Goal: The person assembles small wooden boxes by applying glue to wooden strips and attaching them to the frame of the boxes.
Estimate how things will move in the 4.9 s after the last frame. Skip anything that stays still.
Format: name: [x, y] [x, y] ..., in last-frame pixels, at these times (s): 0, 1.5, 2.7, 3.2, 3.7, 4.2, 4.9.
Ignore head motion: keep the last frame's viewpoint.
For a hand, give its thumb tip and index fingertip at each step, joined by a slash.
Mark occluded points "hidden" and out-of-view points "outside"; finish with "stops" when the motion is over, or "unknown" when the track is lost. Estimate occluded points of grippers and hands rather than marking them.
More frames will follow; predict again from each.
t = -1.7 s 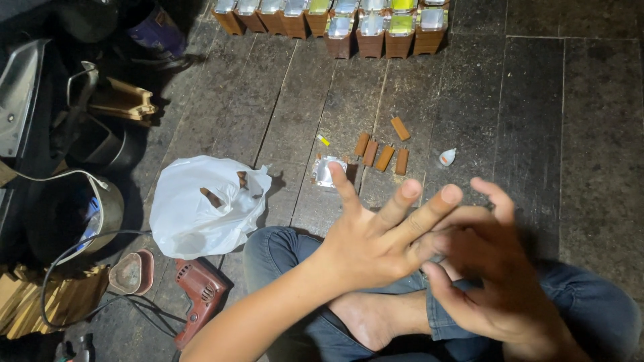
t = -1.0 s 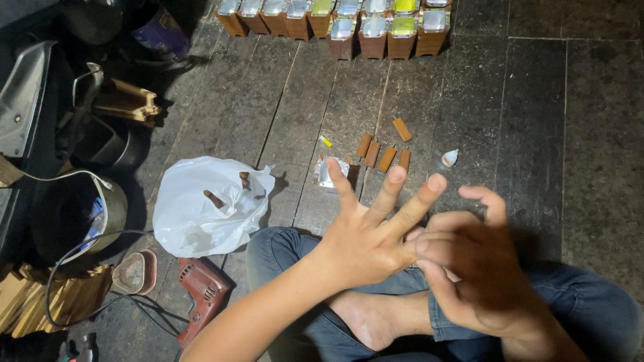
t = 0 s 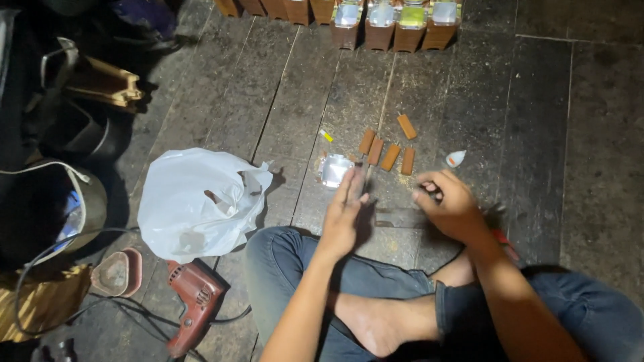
wooden box with silver metal lining: [337, 172] [314, 183] [399, 200] [402, 210] [397, 213] [402, 220] [395, 216]
wooden handle with screw tip: [390, 157] [392, 157] [509, 220] [489, 226] [472, 225] [466, 238] [464, 225]
left hand: [359, 199]/[352, 170] [281, 167]/[296, 162] [369, 181]/[410, 153] [380, 201]/[406, 149] [386, 210]/[403, 152] [390, 219]/[411, 159] [390, 207]/[398, 158]
right hand: [417, 195]/[420, 179] [383, 169]/[399, 156] [492, 226]/[494, 210] [476, 232]/[479, 212] [458, 233]/[454, 214] [451, 240]/[445, 232] [452, 231]/[446, 218]

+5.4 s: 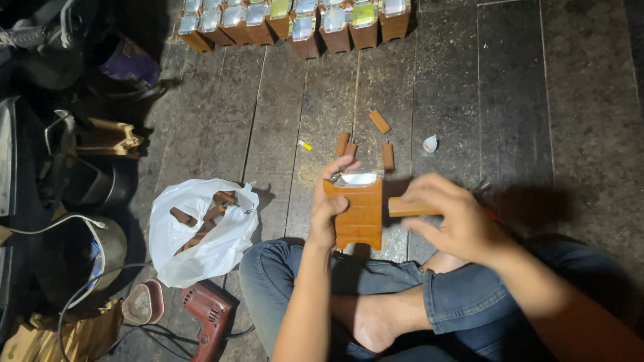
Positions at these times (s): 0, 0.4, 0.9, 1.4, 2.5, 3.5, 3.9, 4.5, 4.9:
wooden box with silver metal lining: [355, 210] [360, 216] [367, 215] [373, 215] [357, 213] [367, 217] [363, 218] [373, 222] [370, 223]
wooden handle with screw tip: [413, 207] [412, 221] [415, 221] [420, 222] [414, 215] [425, 222] [428, 220] [421, 230] [429, 229]
left hand: [344, 200]/[348, 156] [352, 217]/[357, 160] [361, 222]/[365, 157] [369, 225]/[373, 162] [348, 201]/[350, 152] [357, 207]/[364, 152] [351, 200]/[361, 156] [366, 211]/[368, 154] [360, 201]/[368, 158]
right hand: [404, 223]/[402, 201] [407, 207]/[397, 209] [407, 206]/[392, 205] [411, 201]/[400, 192] [402, 223]/[394, 201] [410, 230]/[406, 215] [423, 235]/[421, 206] [418, 214]/[414, 245] [415, 236]/[411, 215]

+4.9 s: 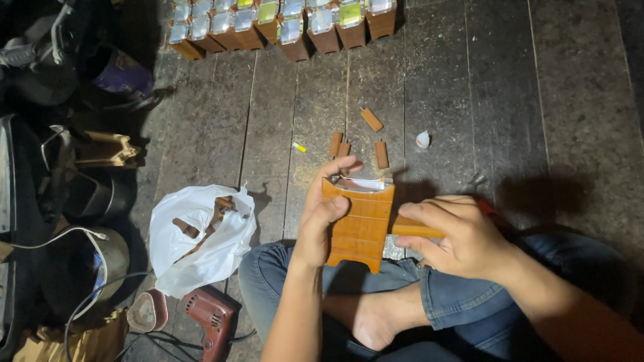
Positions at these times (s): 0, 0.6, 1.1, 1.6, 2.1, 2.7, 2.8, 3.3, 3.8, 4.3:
wooden box with silver metal lining: [358, 223] [353, 227] [328, 283] [323, 245] [346, 254] [339, 235] [330, 227] [334, 234] [355, 230] [354, 229]
wooden handle with screw tip: [418, 227] [397, 223] [383, 236] [371, 247] [381, 249] [387, 250] [384, 235] [382, 243] stops
left hand: [346, 203]/[354, 159] [348, 214]/[340, 166] [326, 305]/[322, 268] [315, 228]/[315, 202] [351, 246]/[339, 209] [335, 245]/[322, 171] [323, 228]/[310, 164] [332, 251]/[318, 199] [356, 244]/[331, 183] [350, 245]/[328, 174]
right hand: [403, 234]/[399, 214] [392, 228]/[392, 214] [369, 285]/[375, 281] [366, 263]/[369, 240] [381, 258]/[393, 252] [366, 274]/[379, 217] [379, 247]/[379, 225] [387, 226]/[388, 254] [400, 210]/[410, 225] [391, 251]/[398, 244]

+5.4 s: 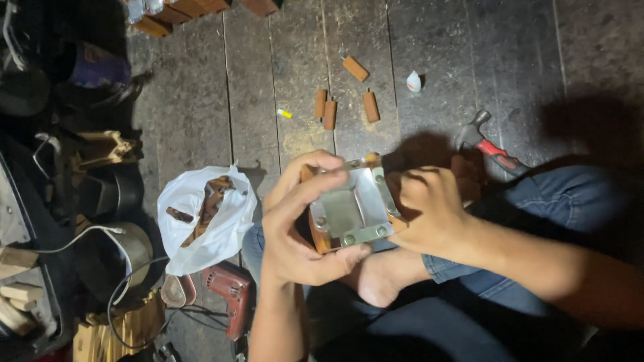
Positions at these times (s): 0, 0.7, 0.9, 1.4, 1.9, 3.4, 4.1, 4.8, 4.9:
wooden box with silver metal lining: [350, 206] [339, 239] [337, 252] [322, 187] [334, 203] [333, 291] [286, 206] [299, 206] [289, 210]
wooden handle with screw tip: hidden hidden hidden [368, 192] hidden hidden [365, 222] [360, 160] [322, 165]
left hand: [364, 247]/[345, 173] [335, 285]/[360, 215] [332, 297]/[359, 239] [312, 179]/[292, 120] [344, 204]/[316, 156] [329, 313]/[373, 257] [225, 214]/[254, 150] [228, 218]/[245, 163] [214, 236]/[243, 160]
right hand: [372, 209]/[394, 208] [362, 249]/[365, 228] [356, 259]/[352, 234] [370, 196]/[383, 194] [365, 210]/[376, 201] [356, 234]/[358, 231] [382, 214]/[348, 223] [405, 152]/[398, 128] [408, 144]/[375, 147]

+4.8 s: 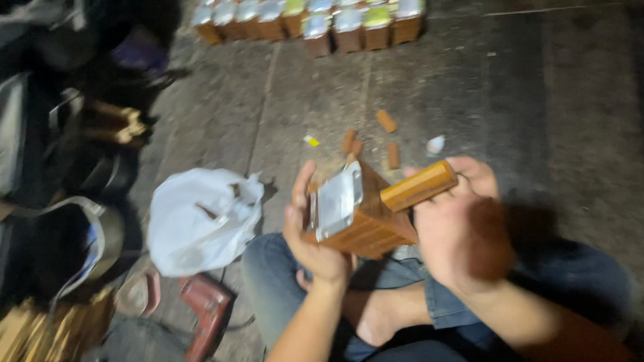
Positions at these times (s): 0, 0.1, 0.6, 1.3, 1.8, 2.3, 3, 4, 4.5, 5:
wooden box with silver metal lining: [357, 213] [368, 209] [383, 233] [383, 245] [369, 302] [352, 329] [345, 297] [327, 279] [355, 203] [395, 101]
wooden handle with screw tip: [419, 186] [421, 173] [414, 241] [404, 254] hidden hidden [409, 256] [411, 262] [403, 193] [414, 130]
left hand: [290, 207]/[311, 165] [279, 220]/[309, 162] [341, 191]/[368, 140] [367, 183]/[398, 166] [334, 267]/[376, 217] [343, 243]/[411, 236] [365, 293]/[325, 234] [338, 260]/[315, 192] [339, 163]/[349, 144] [287, 146]/[290, 136]
right hand: [465, 186]/[458, 167] [517, 166]/[468, 169] [560, 233]/[515, 245] [602, 247]/[500, 262] [484, 299]/[468, 322] outside [546, 168]/[449, 209] [492, 183]/[448, 198] [406, 218]/[406, 166] [398, 132]/[416, 148]

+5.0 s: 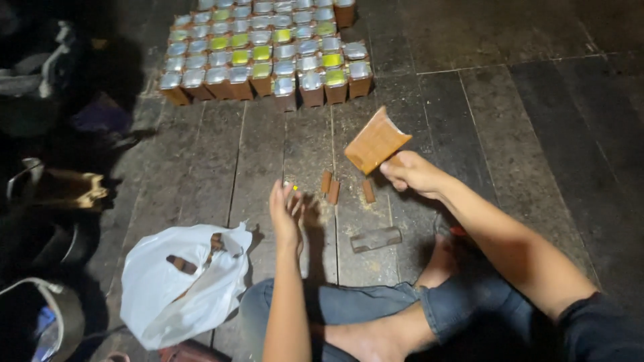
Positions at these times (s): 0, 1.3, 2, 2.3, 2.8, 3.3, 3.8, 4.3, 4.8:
wooden box with silver metal lining: [376, 141] [428, 115] stops
wooden handle with screw tip: [395, 163] [430, 138] stops
wooden box with yellowish metal rim: [359, 78] [359, 78] [363, 73] [363, 77] [306, 211] [284, 225] [315, 228] [338, 223] [343, 221]
wooden handle with screw tip: [368, 191] [368, 191] [368, 191] [368, 191] [371, 198] [374, 208] [378, 221] [394, 213] [394, 211]
left hand: [279, 190]/[277, 181] [280, 215]/[281, 204] [289, 211]/[293, 207] [277, 212]/[292, 228] [336, 231]/[280, 204] [272, 230]/[260, 207] [277, 214]/[284, 198] [303, 204]/[309, 188] [317, 200]/[314, 182]
right hand: [379, 166]/[396, 178] [458, 114]/[468, 110] [369, 94]/[365, 85] [374, 86]/[375, 85] [322, 226]/[321, 213] [366, 200]/[364, 187] [368, 235]/[371, 206] [391, 218]/[387, 206] [395, 217]/[387, 205]

